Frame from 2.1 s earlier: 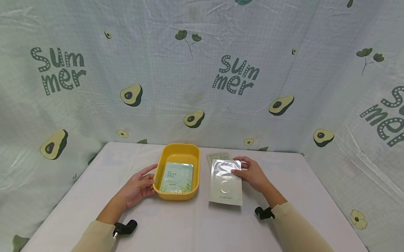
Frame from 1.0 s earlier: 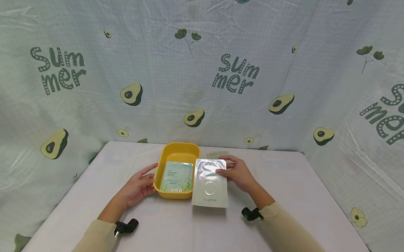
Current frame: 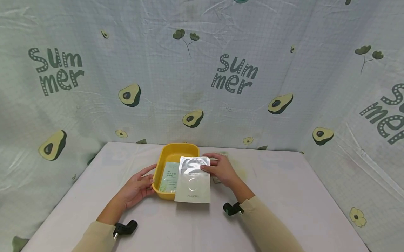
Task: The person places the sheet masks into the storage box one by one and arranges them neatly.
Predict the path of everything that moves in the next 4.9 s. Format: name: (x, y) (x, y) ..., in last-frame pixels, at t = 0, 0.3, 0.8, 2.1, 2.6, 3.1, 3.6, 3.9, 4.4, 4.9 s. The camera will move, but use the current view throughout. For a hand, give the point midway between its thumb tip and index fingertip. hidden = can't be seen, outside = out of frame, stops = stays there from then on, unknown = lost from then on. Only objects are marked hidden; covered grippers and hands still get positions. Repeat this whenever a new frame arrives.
silver sheet mask packet: (193, 179) (190, 177) (186, 175) (178, 167) (177, 170) (176, 171) (176, 172) stops
right hand: (199, 161) (196, 159) (192, 157) (185, 150) (183, 154) (183, 156) (186, 157) (187, 156) (192, 156) (202, 156)

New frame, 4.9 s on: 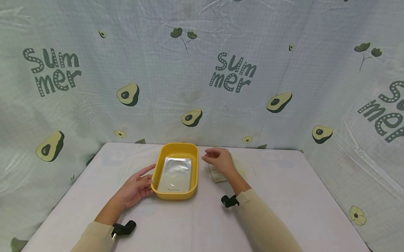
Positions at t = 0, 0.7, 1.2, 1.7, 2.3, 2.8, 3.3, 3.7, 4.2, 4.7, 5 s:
right hand: (201, 155) (213, 153) (217, 153) (221, 152) (221, 151) (220, 153) stops

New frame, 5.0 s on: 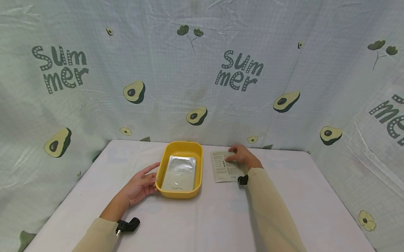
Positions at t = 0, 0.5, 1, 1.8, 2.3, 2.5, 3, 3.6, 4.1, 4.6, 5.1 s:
beige sheet mask packet with printed text: (225, 167) (224, 168) (224, 168) (224, 167) (224, 167) (225, 168) (225, 170) (226, 172) (226, 175) (223, 176) (218, 174)

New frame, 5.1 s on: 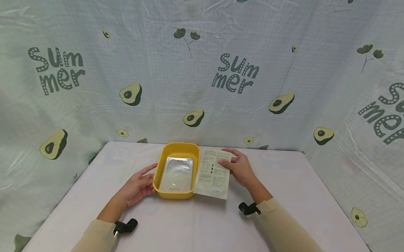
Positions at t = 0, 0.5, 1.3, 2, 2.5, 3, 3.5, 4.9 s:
beige sheet mask packet with printed text: (213, 174) (204, 172) (191, 168) (180, 168) (177, 170) (176, 172) (177, 172) (177, 175)
right hand: (217, 156) (208, 154) (194, 150) (184, 150) (180, 152) (181, 155) (184, 156) (192, 157)

